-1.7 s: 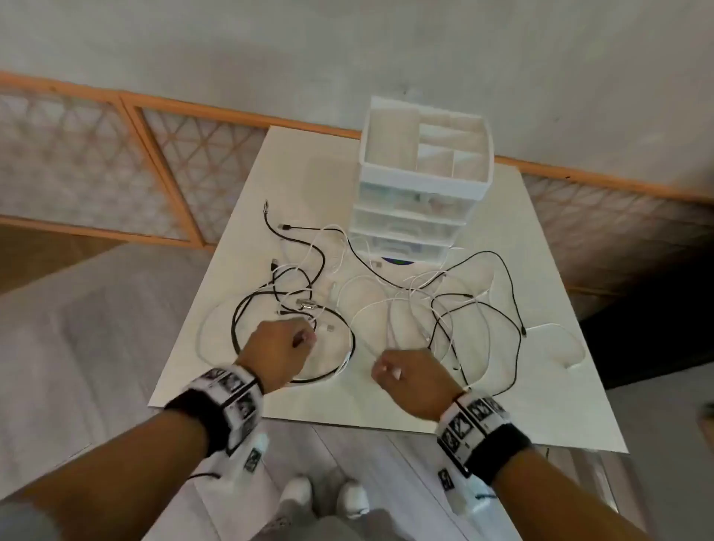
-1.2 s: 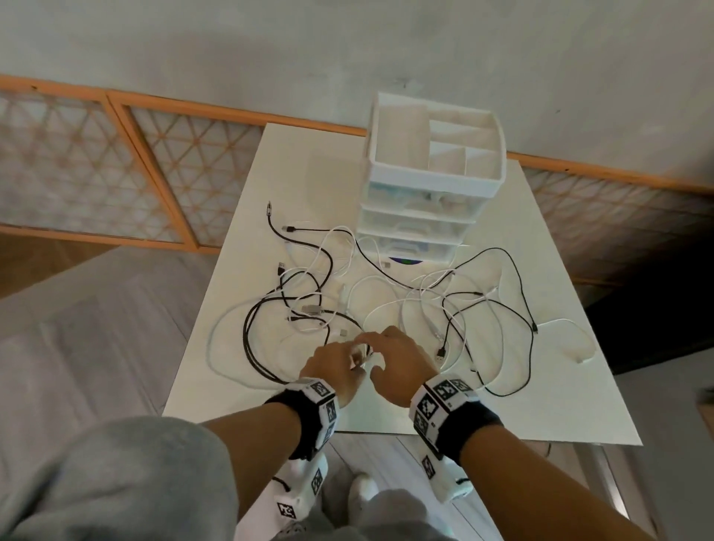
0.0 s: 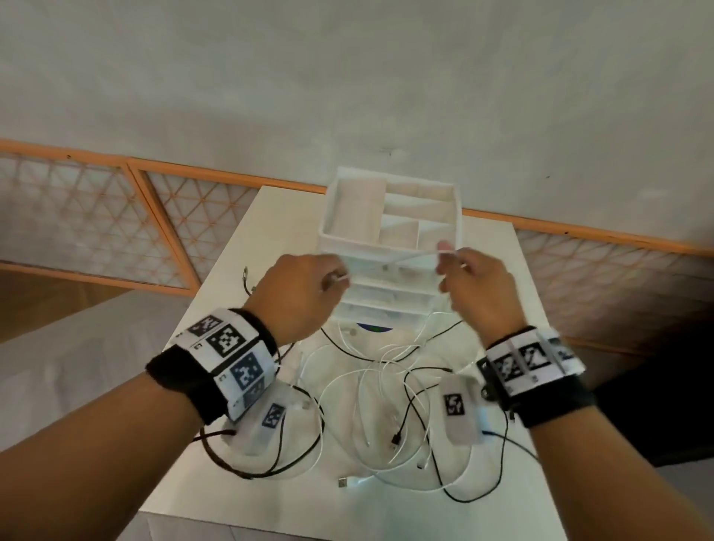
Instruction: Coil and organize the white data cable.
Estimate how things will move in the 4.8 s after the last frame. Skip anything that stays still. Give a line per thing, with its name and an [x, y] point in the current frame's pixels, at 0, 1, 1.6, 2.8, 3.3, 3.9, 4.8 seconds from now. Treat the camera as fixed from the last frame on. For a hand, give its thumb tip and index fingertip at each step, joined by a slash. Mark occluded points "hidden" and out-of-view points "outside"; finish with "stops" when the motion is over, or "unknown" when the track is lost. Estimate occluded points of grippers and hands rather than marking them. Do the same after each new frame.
bunch of white data cables: [393, 263] [385, 287] [363, 351] [402, 260] [378, 261] [378, 326] [341, 306]
left hand: [348, 276]/[347, 283] [356, 291]/[357, 301] [277, 315]/[272, 336] [308, 301]/[294, 322] [311, 222]/[296, 260] [295, 287]/[263, 309] [323, 312]/[294, 331]
right hand: [438, 243]/[435, 269] [404, 280]/[411, 303] [412, 370]/[407, 359] [490, 227]/[488, 230] [496, 238]/[482, 241] [501, 236]/[488, 229] [357, 302]/[362, 301]

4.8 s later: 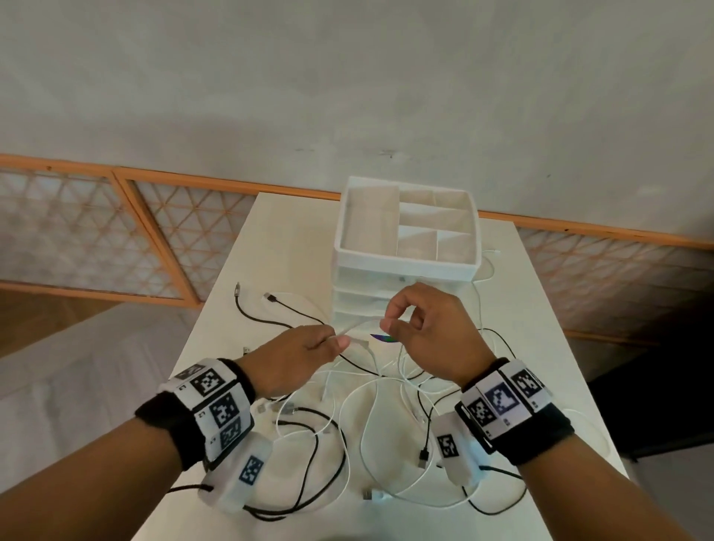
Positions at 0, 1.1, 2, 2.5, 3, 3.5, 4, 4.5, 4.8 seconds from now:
bunch of white data cables: [368, 327] [396, 372] [383, 364] [364, 344] [393, 298] [370, 276] [443, 298] [413, 334] [409, 301]
left hand: [350, 335]/[321, 356] [303, 355]/[293, 381] [336, 346]/[330, 363] [336, 304]/[340, 318] [349, 262]/[337, 288] [272, 244]/[263, 266] [397, 301]/[413, 304] [292, 316]/[297, 330] [406, 283]/[416, 292]
right hand: [384, 322]/[392, 322] [410, 429]/[406, 420] [417, 367]/[409, 341] [389, 353]/[379, 354] [418, 337]/[430, 355] [466, 309]/[477, 330] [475, 147]/[440, 164] [525, 232]/[502, 235] [463, 175]/[428, 175]

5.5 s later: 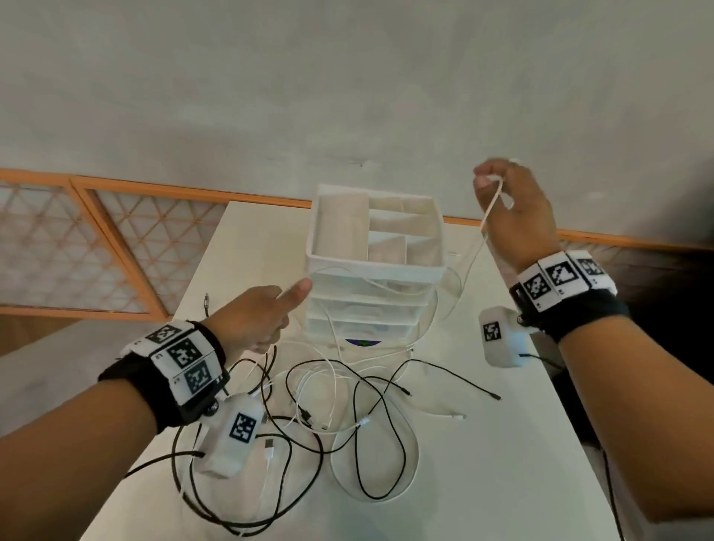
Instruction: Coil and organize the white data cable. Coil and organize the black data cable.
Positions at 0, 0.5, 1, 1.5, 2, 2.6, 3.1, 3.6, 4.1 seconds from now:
bunch of white data cables: [390, 296] [368, 311] [365, 320] [378, 333] [352, 373] [341, 369] [331, 345] [342, 310] [353, 243]
left hand: [310, 277]/[291, 308] [295, 274]/[307, 294] [347, 281]/[341, 318] [295, 362]/[289, 380] [319, 371]/[320, 397] [292, 367]/[290, 388] [305, 351]/[314, 361] [339, 319]/[317, 339] [271, 258]/[262, 282]
right hand: [483, 178]/[478, 172] [473, 288]/[453, 289] [389, 306]/[390, 262] [448, 304]/[445, 293] [374, 363]/[380, 367] [364, 421]/[353, 423] [297, 381]/[289, 386] [330, 322]/[325, 307] [429, 253]/[428, 267]

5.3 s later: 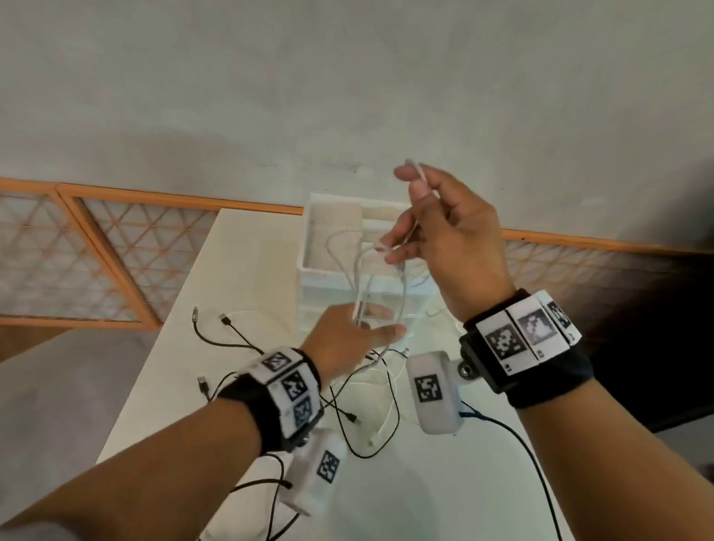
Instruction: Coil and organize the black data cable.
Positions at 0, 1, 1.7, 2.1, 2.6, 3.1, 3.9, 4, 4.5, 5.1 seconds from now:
bunch of white data cables: [377, 273] [385, 301] [389, 295] [382, 302] [384, 284] [357, 352] [330, 363] [316, 341] [371, 348] [339, 277]
thin black data cable: [374, 418] [374, 418] [374, 418] [374, 418] [374, 418] [374, 418] [321, 468] [328, 408] [312, 410] [351, 325]
left hand: [407, 327]/[394, 318] [312, 253]/[306, 291] [317, 222]/[313, 263] [310, 229]/[305, 271] [304, 205]/[293, 263] [316, 342]/[301, 375] [266, 355]/[255, 381] [259, 352]/[256, 377] [320, 334]/[327, 342] [302, 236]/[304, 250]
right hand: [416, 184]/[396, 174] [537, 203]/[525, 208] [476, 217]/[488, 230] [471, 310]/[469, 283] [441, 332]/[455, 348] [409, 337]/[409, 323] [327, 402]/[322, 393] [360, 342]/[355, 333] [304, 371]/[316, 367] [366, 373]/[373, 396]

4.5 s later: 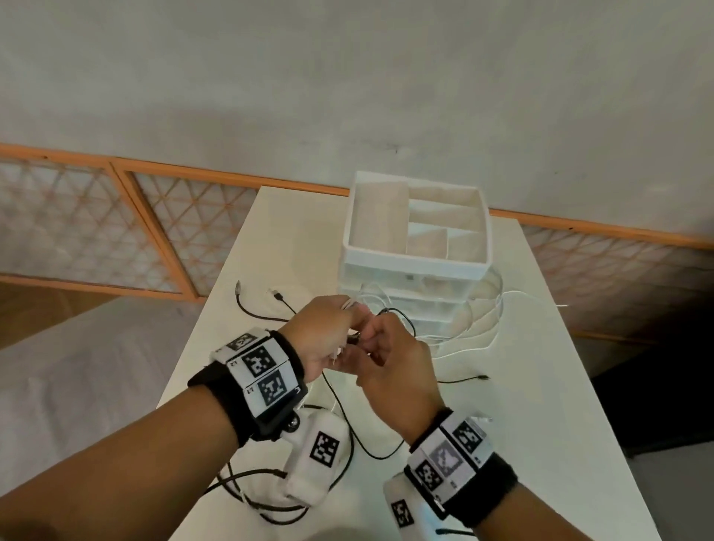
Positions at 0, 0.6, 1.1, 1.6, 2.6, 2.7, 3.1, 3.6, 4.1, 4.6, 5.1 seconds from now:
bunch of white data cables: [418, 329] [399, 253] [392, 314] [391, 316] [411, 330] [418, 329] [415, 310] [382, 290] [418, 316] [408, 265] [420, 329]
thin black data cable: [363, 385] [405, 304] [423, 281] [484, 270] [420, 330] [434, 322] [441, 326] [384, 319] [459, 354] [456, 320] [454, 350]
thin black data cable: [446, 382] [446, 382] [446, 382] [446, 382] [446, 382] [446, 382] [446, 382] [418, 357] [495, 275] [476, 291] [463, 259]
left hand: [367, 312]/[374, 320] [364, 210]/[365, 224] [312, 241]/[304, 263] [321, 253]/[315, 284] [379, 325]/[361, 362] [347, 346]/[325, 370] [341, 350]/[315, 366] [331, 297]/[333, 318] [396, 302]/[399, 326] [371, 262]/[347, 279] [358, 307]/[332, 329]
right hand: [350, 347]/[364, 344] [406, 354]/[412, 377] [507, 311]/[509, 339] [545, 244]/[551, 218] [430, 329]/[444, 336] [469, 296]/[473, 293] [391, 379]/[376, 358] [398, 317]/[388, 313] [484, 233]/[480, 220] [497, 311]/[501, 328] [543, 232]/[537, 228]

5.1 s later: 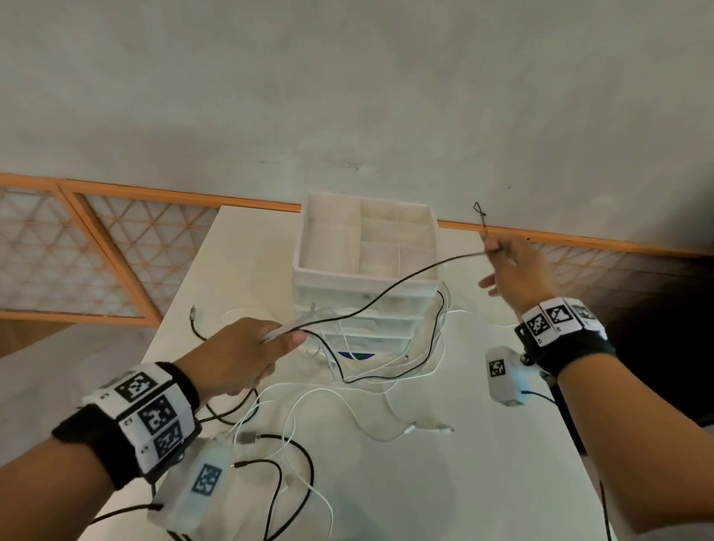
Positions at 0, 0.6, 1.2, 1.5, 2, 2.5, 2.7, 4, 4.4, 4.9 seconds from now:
bunch of white data cables: [368, 351] [357, 362] [334, 374] [322, 384] [333, 372] [369, 383] [367, 366] [365, 362] [351, 359] [342, 376]
thin black data cable: [390, 376] [359, 364] [356, 380] [348, 382] [344, 360] [386, 406] [384, 381] [377, 371] [369, 398] [353, 372]
thin black data cable: [407, 279] [350, 373] [318, 366] [301, 396] [314, 342] [389, 398] [399, 363] [383, 358] [363, 368] [340, 383]
thick black data cable: [268, 491] [268, 491] [268, 491] [265, 485] [349, 441] [405, 371] [381, 370] [371, 344] [351, 390] [343, 380]
left hand: [304, 332]/[277, 357] [340, 340]/[298, 378] [264, 422]/[237, 440] [270, 467]/[268, 463] [281, 345]/[296, 360] [295, 400]/[280, 423] [324, 348]/[318, 372] [303, 349]/[294, 368] [306, 323]/[301, 376] [254, 417]/[239, 437]
right hand: [489, 248]/[483, 244] [365, 378]/[376, 384] [279, 512]/[250, 482] [314, 419]/[320, 421] [419, 328]/[417, 340] [527, 289]/[521, 287] [473, 325]/[475, 289] [461, 303]/[458, 292] [377, 370]/[379, 308] [413, 346]/[405, 338]

